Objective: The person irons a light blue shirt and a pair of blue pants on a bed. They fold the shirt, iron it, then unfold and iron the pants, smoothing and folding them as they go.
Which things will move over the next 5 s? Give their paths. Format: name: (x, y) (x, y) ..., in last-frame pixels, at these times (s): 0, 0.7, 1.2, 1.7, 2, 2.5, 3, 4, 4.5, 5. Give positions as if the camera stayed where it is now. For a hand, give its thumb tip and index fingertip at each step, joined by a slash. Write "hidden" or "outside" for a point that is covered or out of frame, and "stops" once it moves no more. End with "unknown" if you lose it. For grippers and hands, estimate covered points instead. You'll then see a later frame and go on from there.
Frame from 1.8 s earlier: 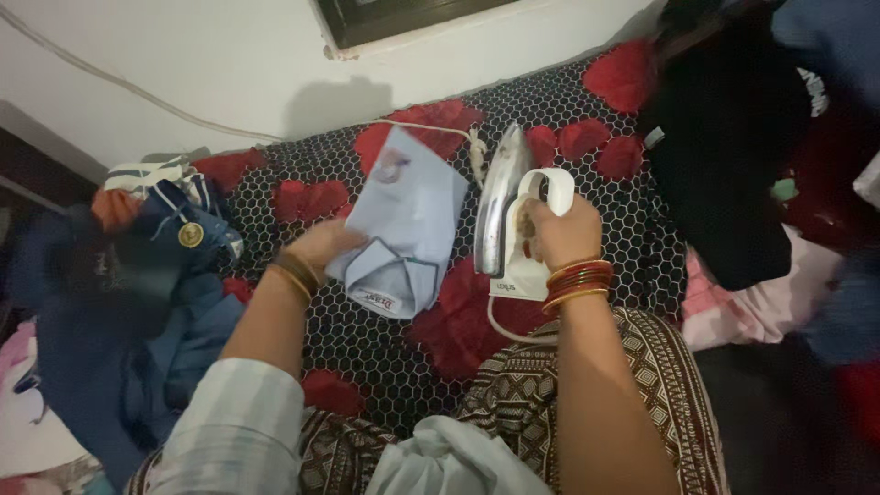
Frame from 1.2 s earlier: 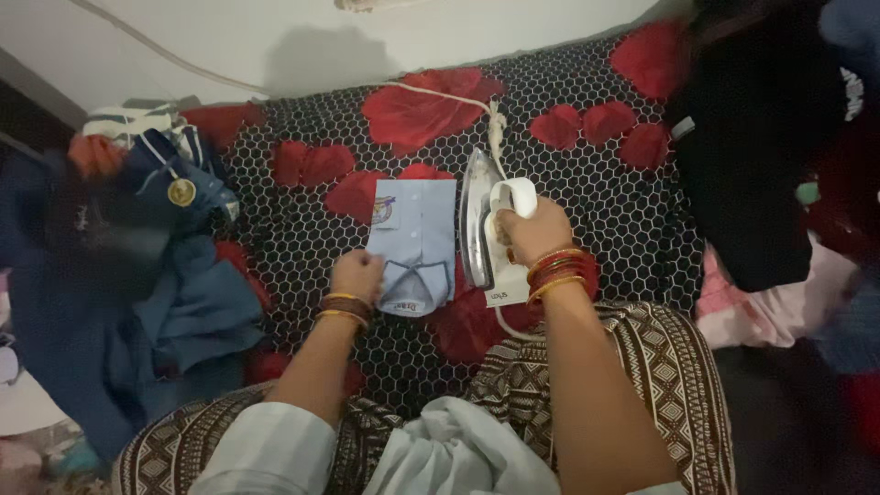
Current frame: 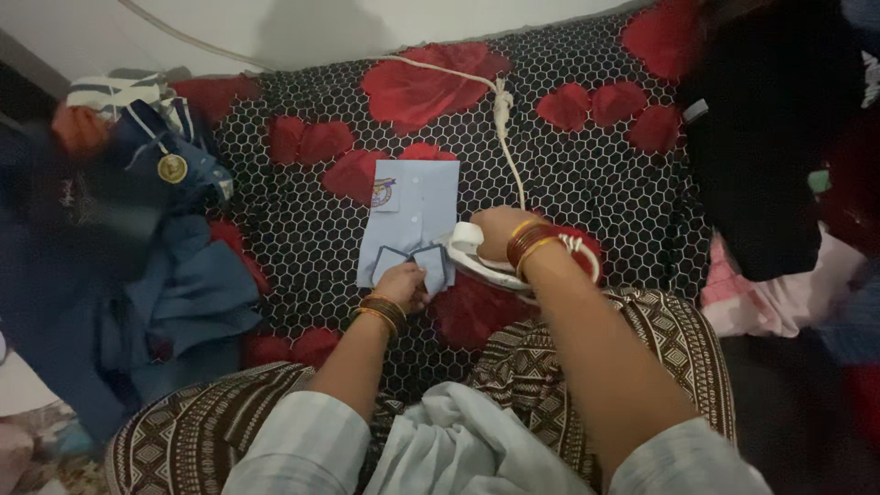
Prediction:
white electric iron: (492, 261) (474, 250) (471, 247) (468, 238) (463, 214) (443, 210) (415, 212) (493, 224) (558, 162) (586, 179)
left hand: (424, 268)/(427, 276) (424, 273)/(428, 280) (422, 274)/(427, 279) (422, 273)/(426, 280) (419, 274)/(424, 282) (401, 256)/(397, 267) (419, 258)/(382, 230) (425, 265)/(386, 237) stops
right hand: (481, 249)/(478, 238) (463, 244)/(466, 235) (468, 241)/(466, 231) (456, 232)/(468, 225) (464, 206)/(467, 199) (441, 207)/(450, 193) (408, 204)/(418, 195) (500, 196)/(511, 188) (588, 154)/(591, 165) (612, 178)/(607, 179)

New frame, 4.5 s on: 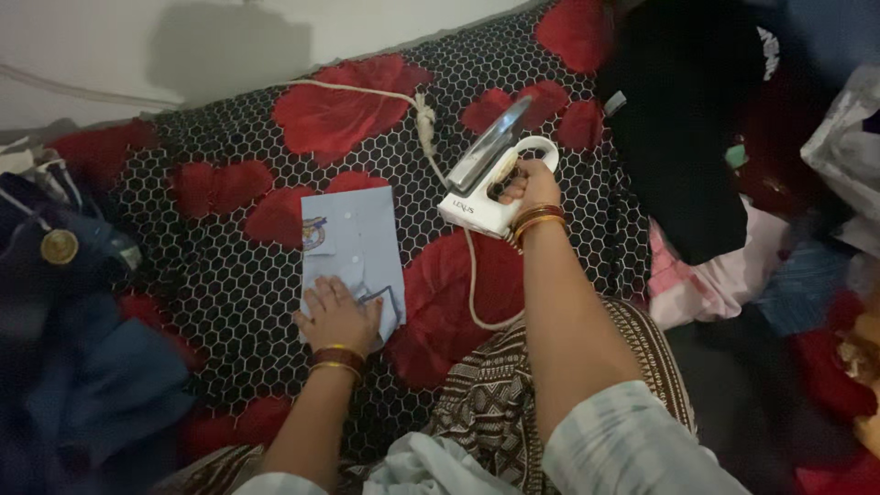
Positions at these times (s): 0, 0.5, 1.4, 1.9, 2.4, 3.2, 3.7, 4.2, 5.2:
white electric iron: (495, 172) (528, 182) (517, 193) stops
folded light blue shirt: (352, 261) (356, 253) (335, 268) (322, 266) (272, 303) hidden hidden hidden outside
blue pants with striped belt: (76, 385) (76, 385) (76, 385) (76, 385) (76, 385) (76, 385) (76, 385) (76, 385) (13, 416)
left hand: (375, 301)/(329, 277) (373, 301)/(329, 276) (310, 297)/(291, 297) (299, 290)/(297, 297) (250, 303)/(252, 292) outside outside outside outside
right hand: (522, 160)/(527, 172) (551, 178)/(547, 180) (362, 276)/(398, 259) (349, 283)/(352, 274) (321, 296)/(328, 299) outside outside outside outside

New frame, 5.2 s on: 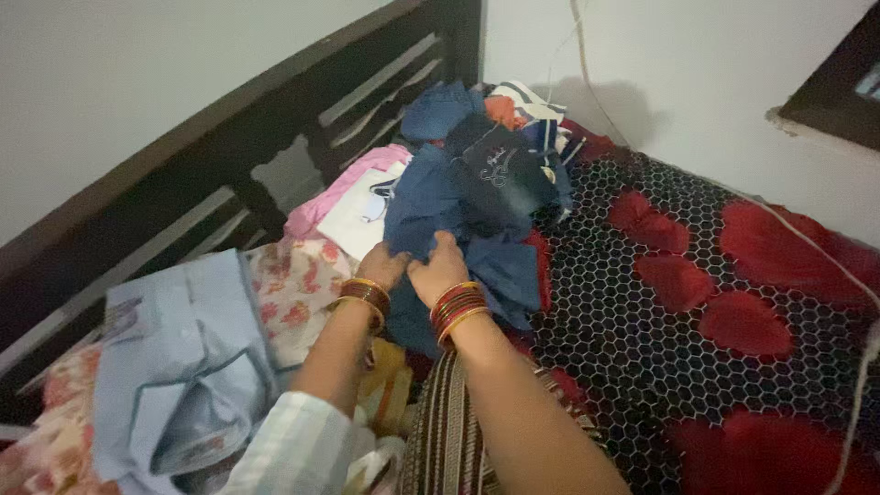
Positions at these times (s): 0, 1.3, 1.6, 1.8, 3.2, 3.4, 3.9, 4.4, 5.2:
blue pants with striped belt: (440, 241) (499, 187) (613, 227) (656, 226) (843, 460) (852, 469) (798, 405) (838, 309) (756, 329)
left hand: (407, 254)/(388, 248) (531, 78)/(539, 59) (784, 210)/(798, 151) (860, 363)/outside (794, 405)/(838, 367) (816, 432)/(821, 376) (817, 289)/(839, 280) outside (641, 175)/(638, 185)
right hand: (414, 263)/(443, 232) (549, 222)/(545, 223) (675, 187)/(655, 153) (715, 195)/(726, 161) outside outside outside (722, 422)/outside outside

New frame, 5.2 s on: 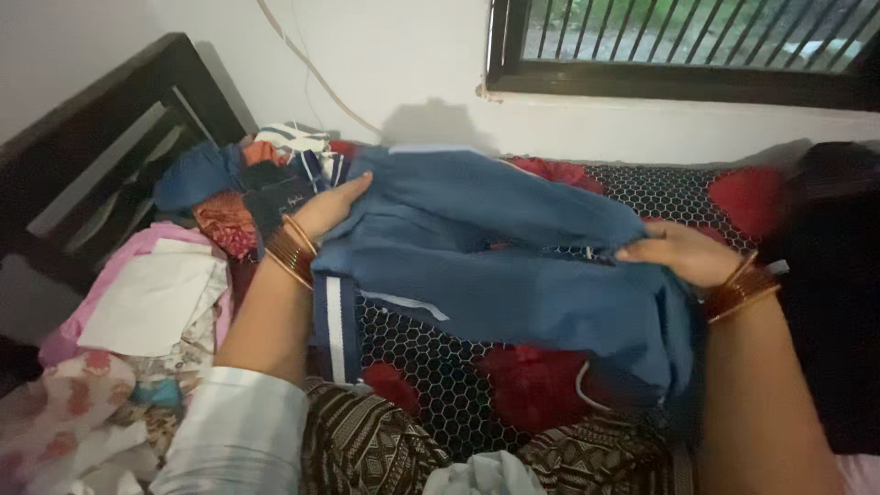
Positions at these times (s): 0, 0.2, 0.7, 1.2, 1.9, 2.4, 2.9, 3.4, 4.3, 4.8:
blue pants with striped belt: (502, 261) (486, 258) (481, 269) (478, 266) (444, 280) (428, 315) (411, 307) (428, 313) (422, 311) (410, 312)
left hand: (366, 178)/(375, 187) (361, 205)/(372, 204) (355, 206)/(354, 214) (398, 283)/(369, 278) (308, 222)/(306, 225) (270, 258)/(247, 246) (450, 334)/(451, 318) (430, 322)/(430, 317) (556, 362)/(558, 354) (543, 403)/(541, 398)
right hand: (624, 254)/(610, 252) (588, 249)/(590, 252) (564, 230)/(587, 209) (538, 295)/(583, 251) (610, 311)/(605, 298) (592, 356)/(590, 343) (574, 374)/(579, 371) (595, 349)/(598, 336) (588, 372)/(581, 346) (604, 356)/(606, 343)

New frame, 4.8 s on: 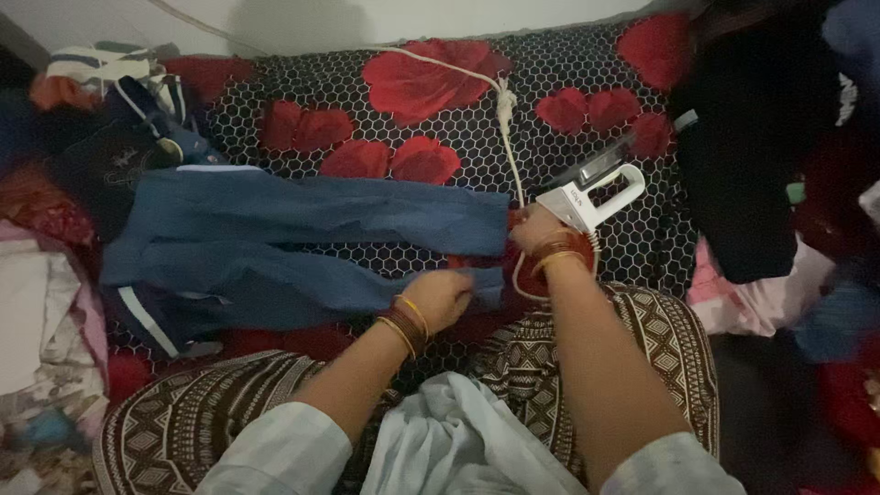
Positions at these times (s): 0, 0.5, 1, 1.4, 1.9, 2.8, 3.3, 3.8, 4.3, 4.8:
blue pants with striped belt: (303, 245) (304, 245) (310, 244) (299, 251) (343, 210) (416, 123) (419, 81) (269, 138) (283, 193) (350, 219)
left hand: (466, 297)/(464, 293) (470, 287)/(467, 283) (466, 273)/(465, 269) (436, 207)/(424, 192) (364, 60)/(360, 52) (374, 172)/(364, 159) (308, 113)/(299, 113) (35, 13)/(51, 61) (220, 86)/(194, 72) (300, 203)/(292, 184)
right hand: (518, 234)/(519, 221) (502, 231)/(507, 208) (492, 227)/(489, 207) (490, 150)/(484, 126) outside outside outside (466, 133)/(472, 125) (442, 219)/(433, 220) (514, 197)/(526, 192)

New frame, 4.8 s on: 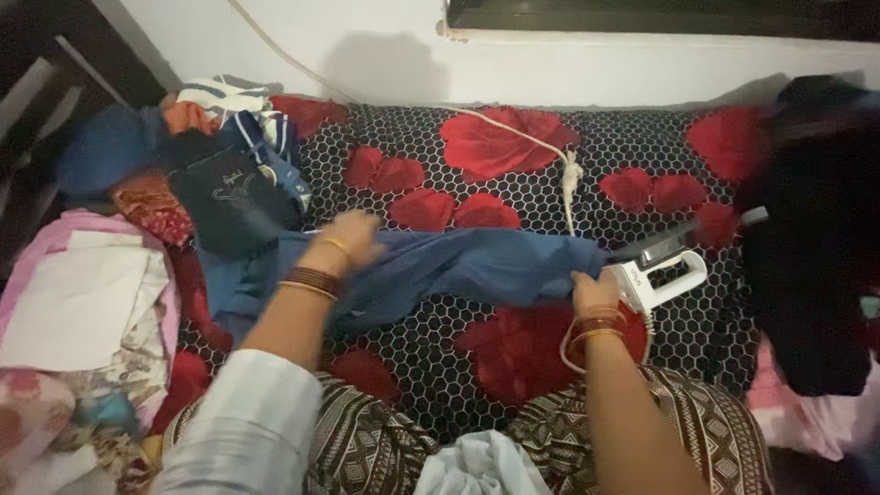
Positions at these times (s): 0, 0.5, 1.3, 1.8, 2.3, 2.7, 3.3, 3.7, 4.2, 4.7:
blue pants with striped belt: (419, 268) (408, 272) (397, 266) (337, 268) (414, 290) (408, 282) (423, 290) (421, 298) (439, 306) (434, 303)
left hand: (380, 248)/(375, 230) (307, 294)/(278, 308) (224, 259)/(231, 251) (66, 150)/(66, 140) (280, 224)/(286, 215) (313, 224)/(303, 204) (350, 220)/(325, 188) (329, 232)/(341, 212) (328, 283)/(307, 276) (303, 252)/(300, 242)
right hand: (575, 271)/(587, 268) (544, 282)/(564, 275) (541, 283)/(559, 271) (568, 279)/(566, 286) (565, 284)/(577, 288) (541, 278)/(564, 262) (460, 296)/(452, 282) (411, 239)/(410, 227) (340, 258)/(334, 250) (312, 251)/(312, 236)

